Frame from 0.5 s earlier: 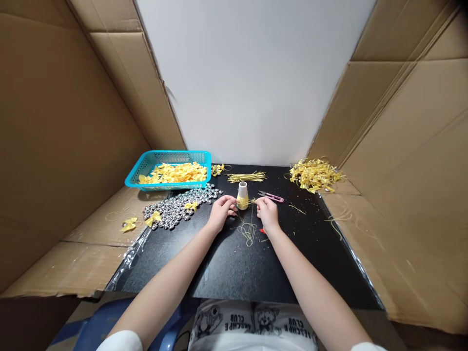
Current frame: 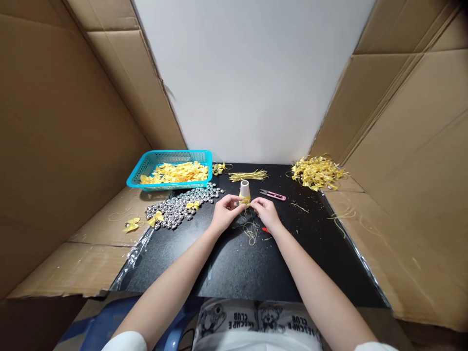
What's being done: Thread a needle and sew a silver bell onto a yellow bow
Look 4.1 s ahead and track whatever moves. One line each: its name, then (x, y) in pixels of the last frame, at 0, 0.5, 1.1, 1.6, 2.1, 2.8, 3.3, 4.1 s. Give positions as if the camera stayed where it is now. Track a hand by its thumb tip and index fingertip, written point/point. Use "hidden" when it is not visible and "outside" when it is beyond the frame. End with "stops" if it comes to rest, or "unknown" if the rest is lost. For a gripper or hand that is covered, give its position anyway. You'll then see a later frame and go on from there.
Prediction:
left hand: (247, 206)/(242, 203) (245, 204)/(244, 205) (246, 205)/(245, 205) (241, 202)/(240, 204) (245, 205)/(241, 205) (247, 207)/(240, 198) (242, 201)/(234, 196) (245, 204)/(239, 201)
right hand: (251, 203)/(251, 207) (252, 203)/(252, 207) (246, 204)/(245, 205) (253, 200)/(253, 203) (246, 207)/(249, 208) (246, 205)/(250, 201) (255, 201)/(257, 196) (247, 205)/(250, 199)

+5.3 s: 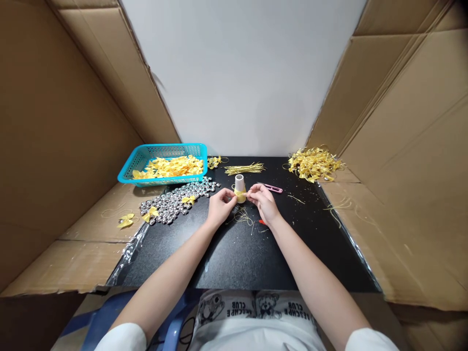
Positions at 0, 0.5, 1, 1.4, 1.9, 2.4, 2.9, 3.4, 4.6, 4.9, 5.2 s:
loose strand of yellow thread: (244, 214) (243, 213) (241, 210) (238, 206) (238, 205) (237, 204) (235, 208) (235, 212) (228, 206) (227, 205) (222, 210)
left hand: (237, 197)/(235, 199) (237, 197)/(235, 198) (235, 196)/(234, 197) (232, 194)/(231, 195) (233, 201)/(233, 201) (222, 190)/(231, 195) (221, 192)/(242, 190) (223, 195)/(245, 191) (227, 212)/(225, 206) (219, 212)/(218, 210) (224, 213)/(220, 212)
right hand: (250, 194)/(253, 190) (251, 192)/(254, 188) (252, 192)/(255, 187) (255, 190)/(259, 187) (254, 190)/(256, 188) (244, 198)/(244, 198) (235, 210)/(228, 198) (236, 202)/(241, 200) (234, 207)/(228, 199) (240, 195)/(238, 204) (223, 213)/(219, 211)

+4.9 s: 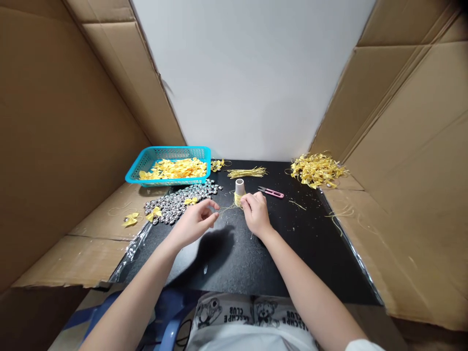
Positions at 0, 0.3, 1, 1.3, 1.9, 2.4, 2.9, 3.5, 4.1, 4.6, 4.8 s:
loose strand of yellow thread: (228, 209) (223, 213) (223, 208) (220, 207) (223, 202) (224, 203) (224, 211) (226, 214) (260, 229) (283, 250) (279, 237)
left hand: (220, 215)/(218, 213) (224, 216)/(221, 215) (209, 218)/(203, 228) (198, 216)/(193, 226) (151, 204)/(145, 212) (112, 210)/(110, 218) (90, 219)/(89, 227) (121, 228)/(117, 234) (214, 219)/(212, 217) (239, 207)/(234, 194) (244, 207)/(235, 190)
right hand: (241, 199)/(239, 208) (224, 216)/(220, 214) (261, 190)/(258, 197) (269, 185)/(268, 194) (275, 182)/(275, 192) (276, 183)/(276, 193) (278, 189)/(280, 190) (294, 182)/(298, 176) (349, 173)/(366, 162) (332, 194)/(336, 192) (279, 228)/(289, 229)

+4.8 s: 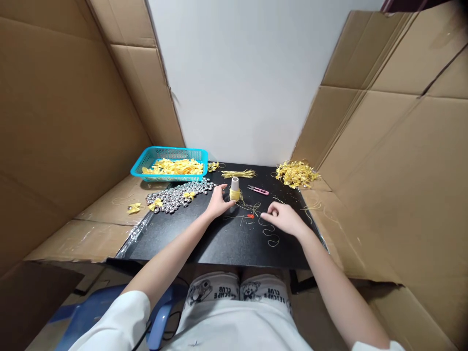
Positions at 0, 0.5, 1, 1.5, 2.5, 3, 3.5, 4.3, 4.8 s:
cone spool of yellow thread: (235, 190) (228, 183) (231, 165) (215, 189) (217, 195) stops
loose strand of yellow thread: (263, 222) (250, 211) (241, 199) (243, 198) (243, 203) (241, 206) (233, 218) (224, 219) (222, 222)
left hand: (235, 202)/(228, 187) (233, 191)/(229, 185) (236, 178)/(232, 171) (221, 195)/(220, 189) (220, 194)/(220, 196) (215, 200)/(214, 202) (217, 216)/(216, 219) (216, 228)/(216, 230) (227, 244)/(228, 246)
right hand: (263, 215)/(271, 217) (266, 229)/(263, 224) (246, 192)/(246, 201) (257, 194)/(266, 207) (259, 207)/(268, 221) (263, 206)/(272, 219) (249, 220)/(260, 231) (218, 194)/(219, 176) (213, 193)/(210, 190)

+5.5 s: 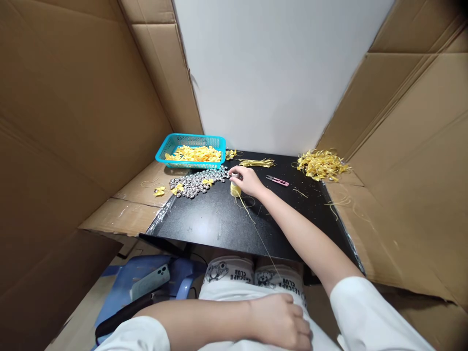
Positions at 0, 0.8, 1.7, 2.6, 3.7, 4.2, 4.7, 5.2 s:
loose strand of yellow thread: (259, 234) (250, 227) (250, 225) (246, 227) (242, 216) (245, 214) (245, 215) (239, 212)
left hand: (307, 344)/(294, 344) (237, 188)/(236, 194) (241, 214)/(241, 213) (233, 188)/(233, 192) (224, 210)/(238, 202) (225, 212)/(246, 213) (212, 209)/(241, 208) (214, 213)/(239, 211)

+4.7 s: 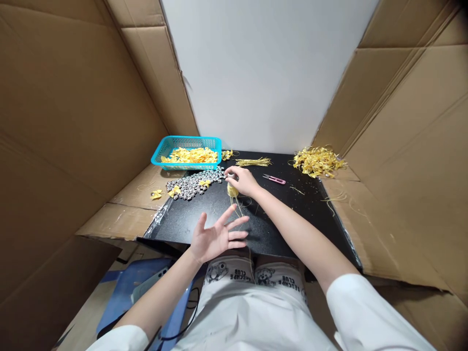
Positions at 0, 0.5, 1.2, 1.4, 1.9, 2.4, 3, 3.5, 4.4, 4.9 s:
loose strand of yellow thread: (241, 214) (235, 212) (230, 206) (228, 204) (232, 201) (233, 203) stops
left hand: (208, 211)/(237, 208) (209, 214)/(234, 211) (204, 205)/(223, 194) (220, 207)/(222, 194) (234, 203)/(233, 202) (235, 207)/(233, 207) (223, 203)/(221, 205) (232, 207)/(233, 206) (229, 206)/(230, 209) (230, 206)/(230, 210)
right hand: (227, 179)/(224, 177) (227, 180)/(224, 177) (239, 211)/(233, 209) (234, 206)/(229, 208) (236, 204)/(232, 196) (238, 205)/(234, 203) (241, 204)/(240, 202) (239, 204)/(238, 207) (235, 209)/(233, 206) (237, 207)/(235, 207)

